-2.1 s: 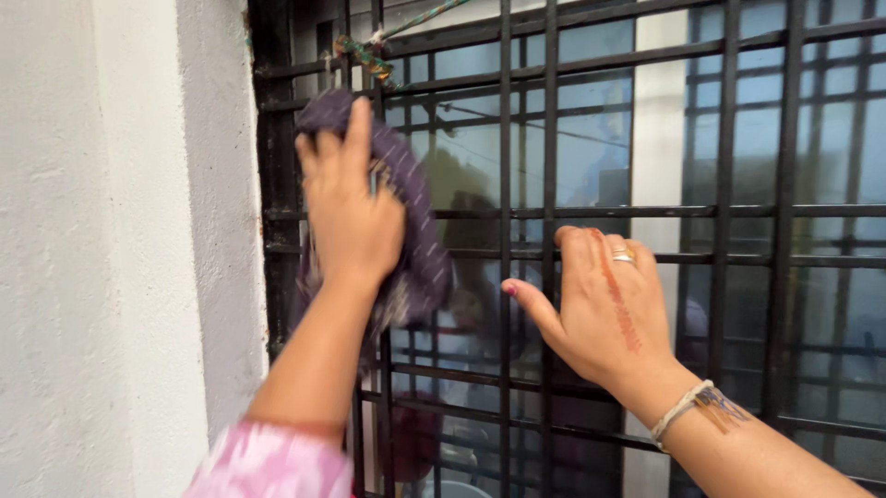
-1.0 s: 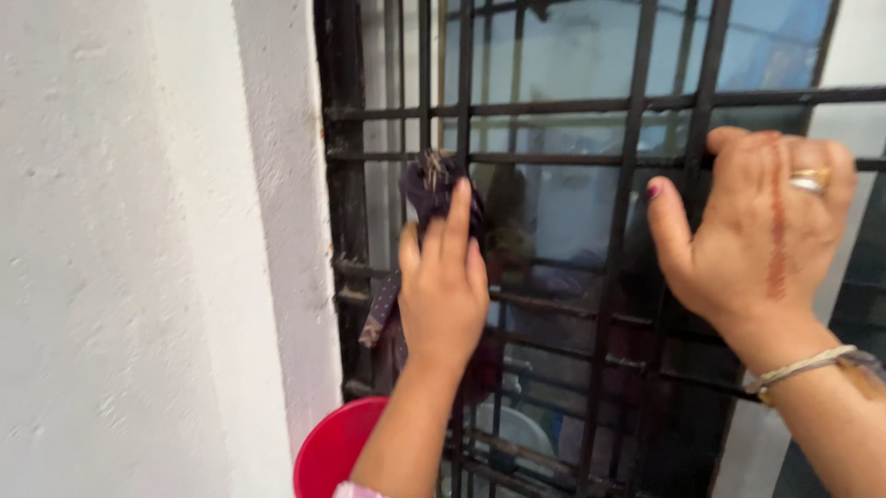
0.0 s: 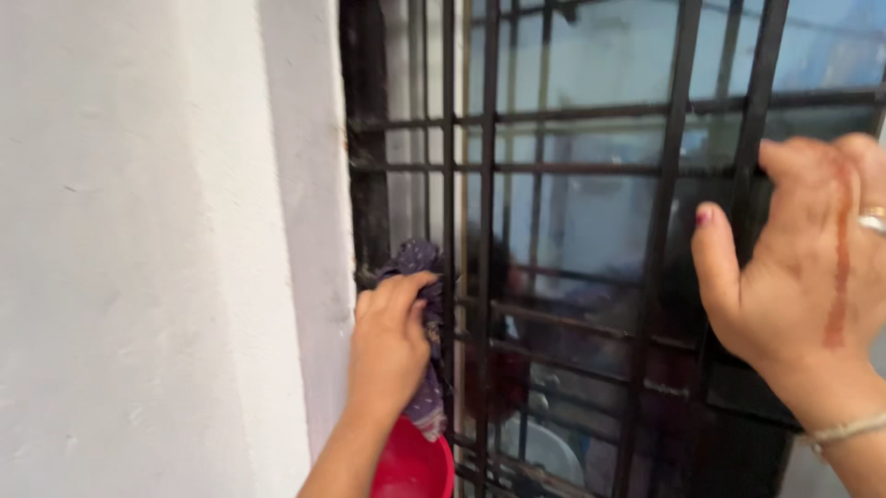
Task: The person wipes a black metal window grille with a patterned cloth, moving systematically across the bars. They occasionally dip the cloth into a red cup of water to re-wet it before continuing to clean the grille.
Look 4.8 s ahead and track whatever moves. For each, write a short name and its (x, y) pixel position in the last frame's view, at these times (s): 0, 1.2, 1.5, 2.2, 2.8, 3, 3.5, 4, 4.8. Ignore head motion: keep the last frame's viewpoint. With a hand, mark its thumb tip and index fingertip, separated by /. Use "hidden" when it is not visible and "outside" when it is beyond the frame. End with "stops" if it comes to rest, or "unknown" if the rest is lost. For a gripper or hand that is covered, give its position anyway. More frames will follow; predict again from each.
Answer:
purple patterned cloth: (421, 311) (388, 284) (373, 267) (367, 280) (243, 372) outside outside outside outside
red plastic cup: (406, 468) (406, 468) (406, 468) (406, 468) (406, 468) (406, 468) outside outside outside
left hand: (403, 303)/(416, 277) (383, 233)/(375, 213) (361, 209)/(357, 182) (360, 297)/(364, 272) (258, 312)/(219, 305) outside/(260, 402) outside outside outside
right hand: (714, 216)/(765, 178) (702, 219)/(757, 172) (702, 212)/(761, 176) (704, 220)/(754, 184) (708, 230)/(758, 185) (674, 314)/(718, 252) outside outside outside

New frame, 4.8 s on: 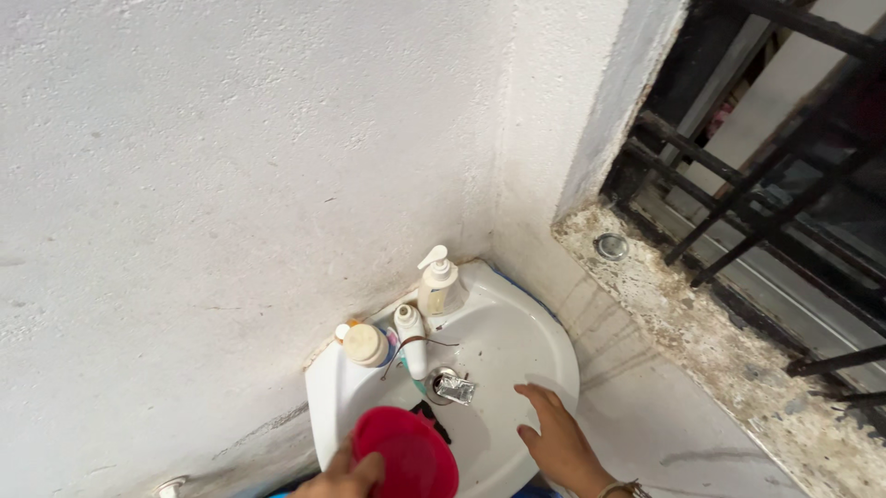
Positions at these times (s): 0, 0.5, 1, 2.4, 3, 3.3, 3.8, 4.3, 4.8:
purple patterned cloth: (365, 445) (343, 483) (346, 457) hidden outside outside outside outside outside
red plastic cup: (407, 454) (448, 463) (374, 409) (478, 377) hidden hidden hidden hidden hidden
left hand: (373, 474)/(378, 455) (440, 477)/(429, 457) (437, 446)/(421, 430) (453, 378)/(446, 360) outside outside outside outside outside
right hand: (521, 430)/(515, 385) (520, 449)/(519, 409) (530, 439)/(530, 401) (600, 385)/(601, 338) outside outside outside outside outside

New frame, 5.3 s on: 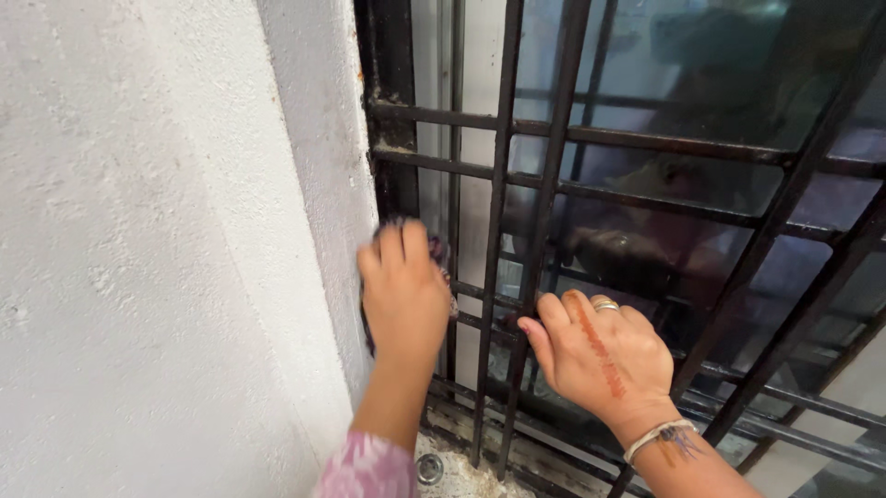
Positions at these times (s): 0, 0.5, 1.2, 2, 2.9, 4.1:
purple patterned cloth: (422, 256) (433, 313) (458, 349) (402, 308) (439, 351) (439, 407)
left hand: (425, 257)/(417, 223) (426, 294)/(431, 263) (428, 345)/(423, 306) (421, 335)/(406, 293) (418, 322)/(411, 276) (456, 359)/(489, 315)
right hand: (524, 322)/(558, 324) (525, 319)/(559, 323) (525, 318)/(558, 323) (523, 317)/(560, 324) (523, 317)/(559, 322) (531, 355)/(546, 301)

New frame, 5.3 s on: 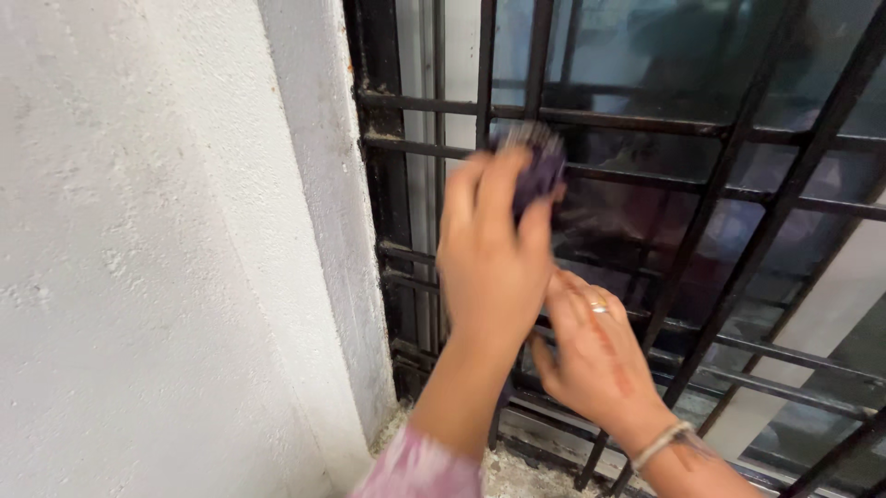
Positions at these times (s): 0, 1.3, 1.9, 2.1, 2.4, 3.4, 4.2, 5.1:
purple patterned cloth: (529, 166) (539, 310) (556, 281) (620, 296) (695, 186) (633, 350) (677, 419) (668, 423)
left hand: (534, 202)/(520, 163) (528, 335)/(527, 296) (551, 321)/(560, 269) (617, 329)/(627, 278) (738, 221)/(691, 163) (659, 415)/(676, 359) (714, 447)/(707, 413) (693, 408)/(650, 375)
right hand: (538, 332)/(550, 255) (681, 357)/(732, 296) (673, 362)/(742, 291) (696, 369)/(744, 293) (733, 365)/(732, 329) (787, 391)/(785, 332) (819, 415)/(815, 337) (793, 415)/(794, 341)

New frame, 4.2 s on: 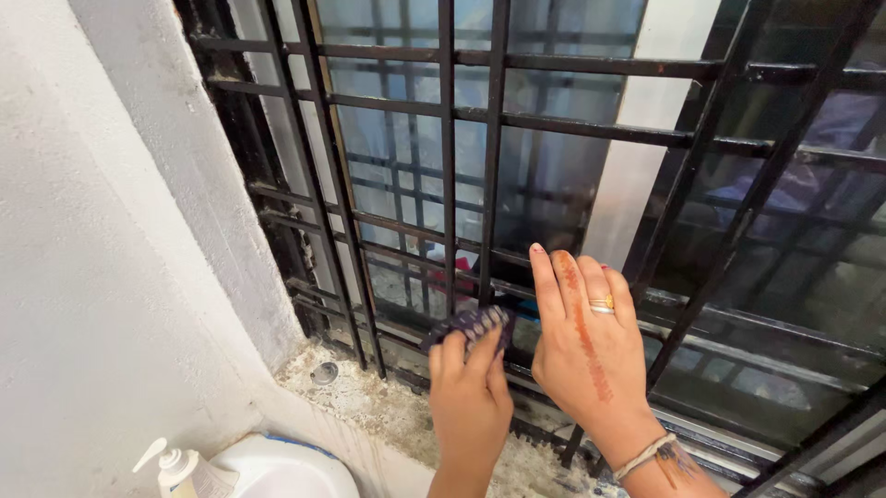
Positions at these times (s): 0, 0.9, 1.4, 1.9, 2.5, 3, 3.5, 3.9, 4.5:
purple patterned cloth: (471, 329) (477, 337) (427, 308) (444, 291) (386, 350) (385, 332) (454, 336) (448, 352) (450, 350)
left hand: (498, 352)/(496, 323) (496, 324)/(470, 297) (447, 319)/(423, 292) (465, 292)/(453, 286) (392, 359)/(369, 323) (372, 368)/(389, 312) (470, 291)/(496, 301) (442, 333)/(456, 315) (411, 351)/(424, 326)
right hand: (557, 315)/(544, 245) (548, 319)/(538, 251) (548, 314)/(535, 252) (545, 313)/(534, 247) (532, 324)/(536, 250) (516, 324)/(526, 248) (520, 394)/(503, 356) (505, 358)/(504, 345) (495, 349)/(492, 336)

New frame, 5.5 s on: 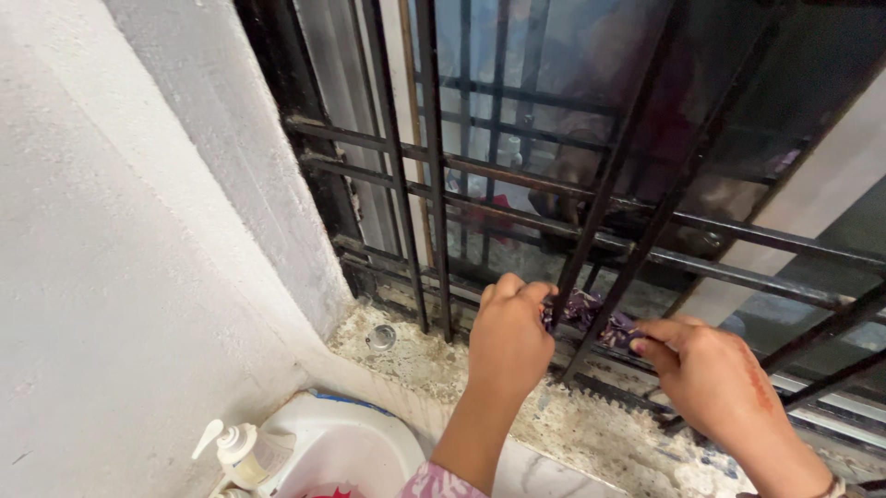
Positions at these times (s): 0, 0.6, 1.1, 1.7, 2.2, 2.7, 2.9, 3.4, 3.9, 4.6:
purple patterned cloth: (588, 318) (409, 369) (442, 278) (444, 266) (406, 226) (397, 214) (407, 261) (354, 264) (378, 272) (336, 267)
left hand: (537, 319)/(553, 290) (378, 326)/(386, 303) (455, 293)/(449, 274) (452, 292)/(458, 277) (418, 222)/(393, 224) (417, 209)/(380, 197) (421, 267)/(399, 260) (363, 264)/(344, 240) (380, 290)/(375, 253) (338, 282)/(332, 245)
right hand: (634, 340)/(639, 324) (593, 310)/(611, 290) (551, 250)/(533, 211) (553, 240)/(533, 207) stops

